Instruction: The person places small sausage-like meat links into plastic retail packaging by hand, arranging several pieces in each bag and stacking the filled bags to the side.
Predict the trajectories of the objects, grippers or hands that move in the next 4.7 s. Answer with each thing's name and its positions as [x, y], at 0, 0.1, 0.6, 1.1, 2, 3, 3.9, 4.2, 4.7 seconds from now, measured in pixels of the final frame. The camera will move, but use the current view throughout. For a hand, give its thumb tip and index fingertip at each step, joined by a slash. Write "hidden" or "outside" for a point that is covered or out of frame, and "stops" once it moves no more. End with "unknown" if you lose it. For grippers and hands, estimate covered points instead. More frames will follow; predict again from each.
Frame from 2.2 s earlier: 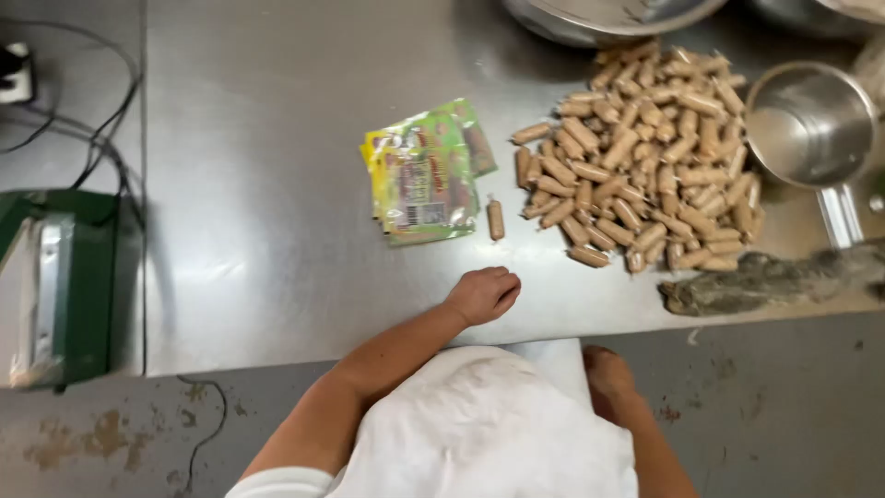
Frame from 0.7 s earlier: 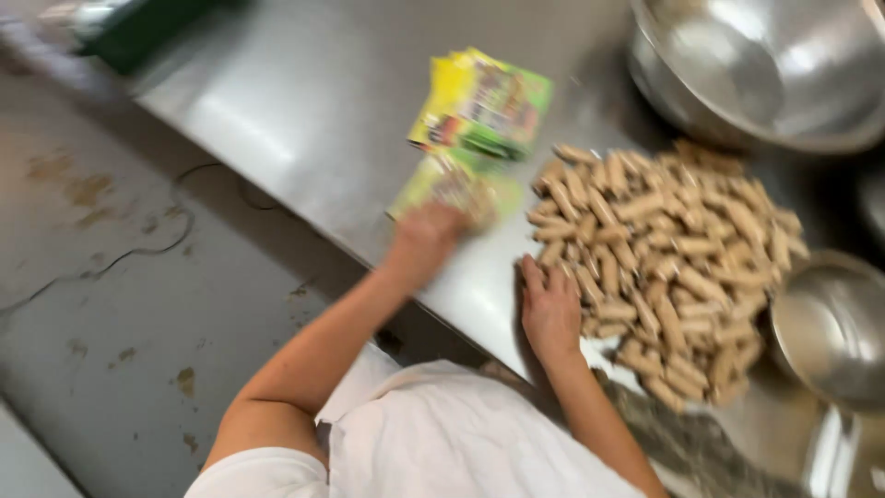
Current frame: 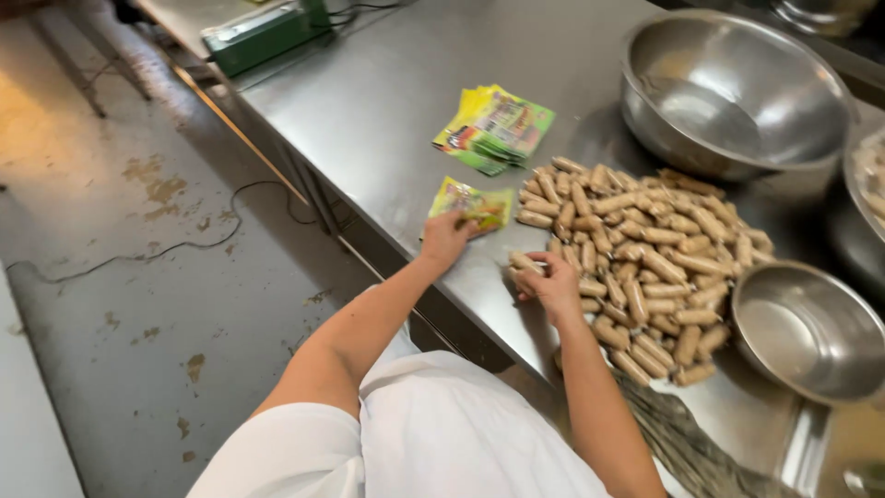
green and yellow plastic bag: [472, 208] [471, 201] [468, 195] [478, 231] [485, 242] [494, 247] [491, 263] [492, 261] [494, 252]
green and yellow plastic bag: hidden hidden hidden [463, 229] [458, 193] stops
pair of sausage links: [524, 270] [523, 277] [540, 263] [539, 282] [557, 253] [580, 299] [545, 315] [546, 319] [545, 304]
left hand: [475, 222]/[469, 220] [480, 222]/[471, 214] [471, 207]/[470, 203] [479, 278]/[479, 276] [449, 266]/[457, 258] [501, 254]/[491, 247] [506, 300]/[502, 285] [508, 304]/[505, 281] [509, 282]/[505, 281]
right hand: [519, 274]/[528, 256] [527, 277]/[535, 260] [546, 266]/[556, 254] [544, 287]/[555, 275] [562, 260]/[577, 250] [589, 304]/[605, 296] [552, 324]/[564, 311] [554, 327]/[567, 316] [554, 314]/[570, 306]

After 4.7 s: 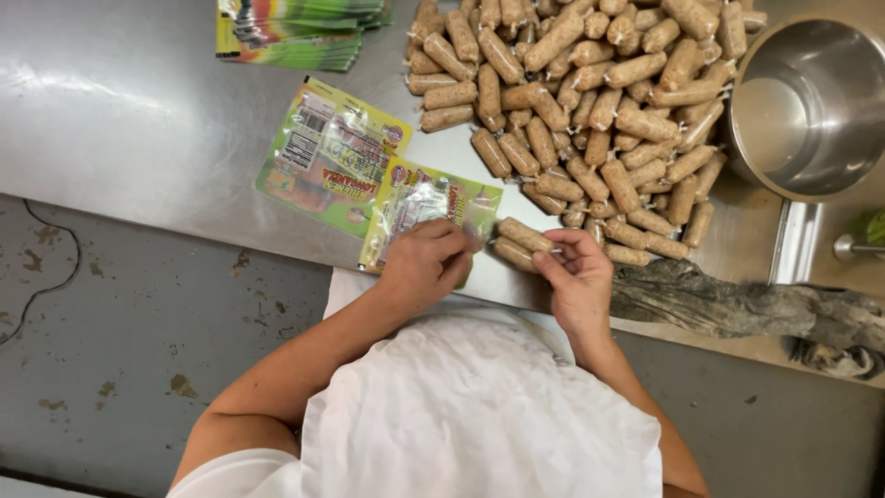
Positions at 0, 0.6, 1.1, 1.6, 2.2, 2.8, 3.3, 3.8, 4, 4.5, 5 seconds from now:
green and yellow plastic bag: [431, 221] [430, 221] [444, 258] [442, 252] [443, 246] [448, 241] [446, 237] [444, 242] [443, 244] [446, 242] [439, 238]
pair of sausage links: [521, 245] [500, 260] [449, 257] [427, 270] hidden hidden hidden hidden hidden hidden hidden
pair of sausage links: hidden hidden hidden hidden [555, 190] [555, 190] [525, 210] [485, 222] [484, 220] [434, 221] hidden
left hand: [471, 253]/[466, 254] [458, 252]/[449, 256] [476, 222]/[460, 211] [446, 200]/[439, 200] [417, 196]/[415, 200] [427, 202]/[425, 194] [417, 195]/[416, 195] [418, 205]/[415, 198] [417, 201]/[412, 197] [430, 204]/[426, 199] [407, 208]/[403, 207]
right hand: [537, 255]/[551, 234] [515, 264]/[524, 244] [468, 274]/[451, 252] [451, 290]/[460, 270] [765, 133]/[779, 134] [587, 166]/[581, 155] [535, 219]/[531, 204] [491, 223]/[491, 207] [501, 224]/[507, 199] [502, 182]/[484, 167] [496, 177]/[496, 159]

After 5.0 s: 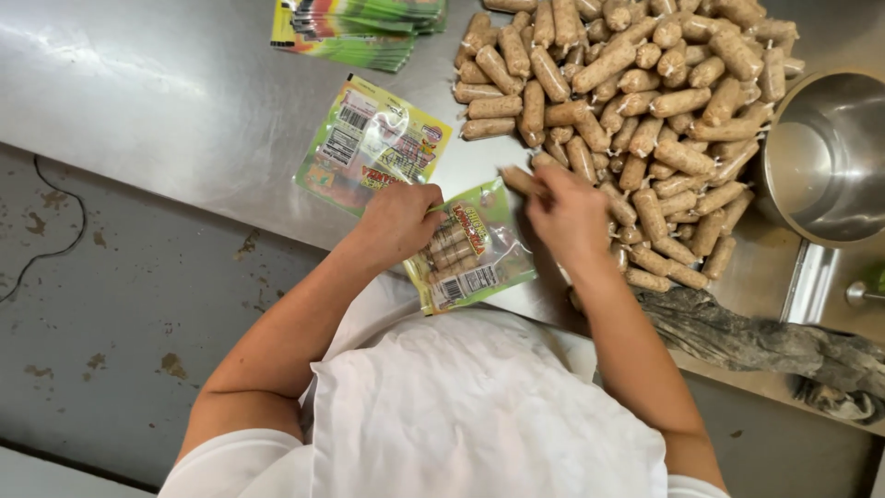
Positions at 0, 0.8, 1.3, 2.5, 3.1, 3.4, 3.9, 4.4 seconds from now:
sausage link: [523, 181] [466, 218] [451, 229] hidden hidden hidden hidden hidden
left hand: [439, 216]/[435, 214] [449, 204]/[443, 203] [451, 202]/[446, 204] [431, 195]/[428, 192] [468, 286]/[474, 270] [471, 299]/[476, 279] [446, 294]/[425, 230] [477, 310]/[471, 284]
right hand: [530, 195]/[533, 177] [466, 231]/[485, 169] [465, 256]/[471, 197] [480, 243]/[479, 211] [495, 280]/[490, 260] [489, 270]/[485, 257] [493, 277]/[490, 250] [483, 292]/[482, 268]

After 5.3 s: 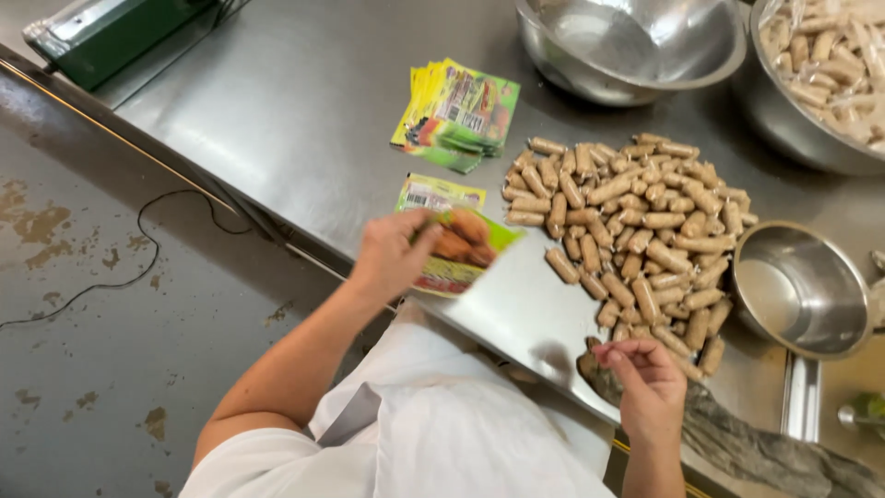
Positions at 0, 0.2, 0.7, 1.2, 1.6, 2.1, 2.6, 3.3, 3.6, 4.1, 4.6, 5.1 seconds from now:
green and yellow plastic bag: [459, 252] [405, 100] [407, 37] stops
green and yellow plastic bag: [437, 203] [437, 203] [437, 203] [434, 213] [457, 250] [470, 256] [472, 251] [501, 230] [492, 283] [488, 290] stops
pair of sausage links: hidden hidden hidden [512, 222] [540, 268] [546, 301] [544, 293] [522, 274] [505, 284] [476, 300] hidden hidden
left hand: [434, 233]/[441, 231] [379, 92]/[377, 100] [469, 206]/[466, 206] [472, 242]/[462, 231] [492, 234]/[486, 233] [488, 301]/[481, 291] [489, 293]/[484, 287] [516, 273]/[508, 271] [533, 299]/[521, 293] [508, 253]/[500, 256] [474, 252]/[468, 251] [469, 246]/[467, 246]
right hand: [614, 353]/[619, 349] [582, 325]/[587, 315] [552, 262]/[554, 257] [517, 238]/[511, 211] [538, 280]/[545, 240] [547, 306]/[558, 287] [551, 299]/[565, 282] [530, 280]/[538, 262] [502, 313]/[508, 285] [492, 312]/[490, 297] [583, 257]/[584, 253] [561, 284]/[571, 267]

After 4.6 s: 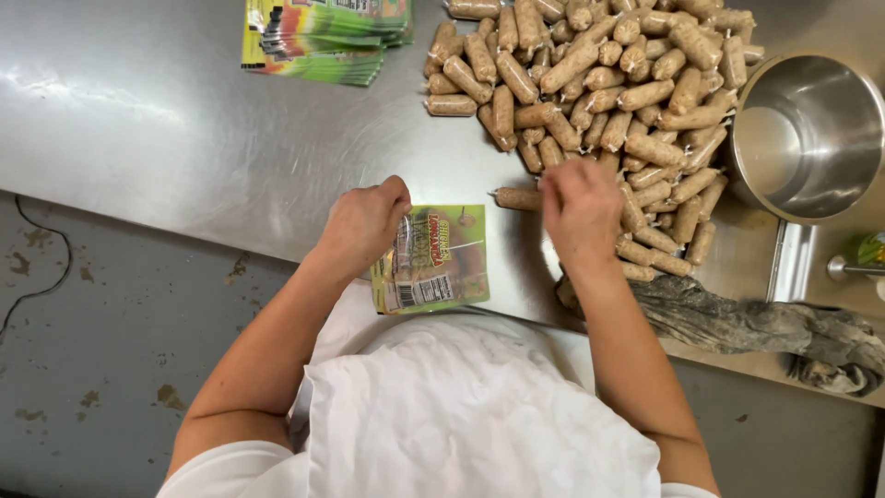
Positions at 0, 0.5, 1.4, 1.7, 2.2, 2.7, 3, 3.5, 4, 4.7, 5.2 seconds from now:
green and yellow plastic bag: [431, 257] [427, 256] [425, 256] [428, 253] [423, 257] [414, 261] [417, 257] outside stops
pair of sausage links: [523, 198] [513, 196] [447, 235] [420, 240] hidden hidden hidden hidden hidden hidden hidden
sausage link: hidden hidden [550, 204] [550, 204] [463, 227] [409, 226] [396, 232] hidden hidden hidden hidden
left hand: [406, 209]/[398, 209] [397, 207]/[394, 205] [405, 212]/[403, 215] [403, 215]/[398, 218] [398, 213]/[395, 216] [400, 210]/[393, 213] [398, 208]/[389, 211] outside outside outside [393, 24]/outside
right hand: [543, 181]/[544, 177] [522, 219]/[530, 197] [495, 210]/[492, 180] [479, 209]/[478, 179] [480, 240]/[487, 222] [417, 238]/[422, 185] [437, 238]/[440, 169] [504, 222]/[499, 215] [499, 224]/[495, 214] [495, 222]/[490, 217] [491, 213]/[484, 209]

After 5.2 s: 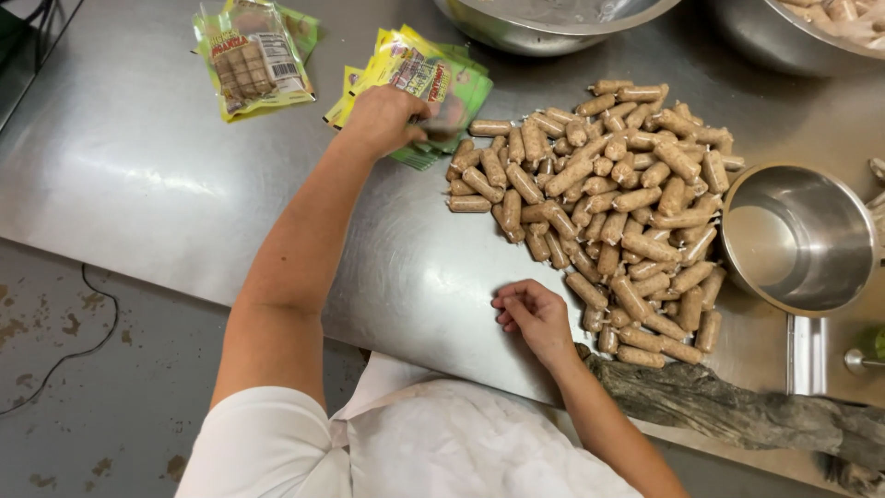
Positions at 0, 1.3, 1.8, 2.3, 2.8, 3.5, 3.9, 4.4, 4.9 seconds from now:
green and yellow plastic bag: [426, 86] [417, 309] [452, 321] [452, 328] [464, 347] [453, 344] stops
green and yellow plastic bags: [415, 100] [378, 222] stops
pair of sausage links: hidden [519, 308] [539, 333] [491, 356] [454, 354] hidden hidden hidden hidden
pair of sausage links: hidden hidden hidden hidden hidden [578, 289] [587, 303] [471, 333] [462, 332]
left hand: [423, 142]/[425, 118] [455, 358]/[442, 338] [476, 350]/[469, 346] [491, 357]/[480, 353] [475, 309]/[468, 290] [434, 299]/[428, 299] [429, 300]/[424, 301] [437, 306]/[430, 302] [438, 307]/[433, 302]
right hand: [505, 299]/[499, 295] [511, 335]/[530, 301] [545, 337]/[550, 313] [493, 364]/[489, 344] [481, 373]/[472, 344] [575, 308]/[586, 289] [587, 319]/[595, 306] [481, 351]/[472, 317] [497, 309]/[483, 284]

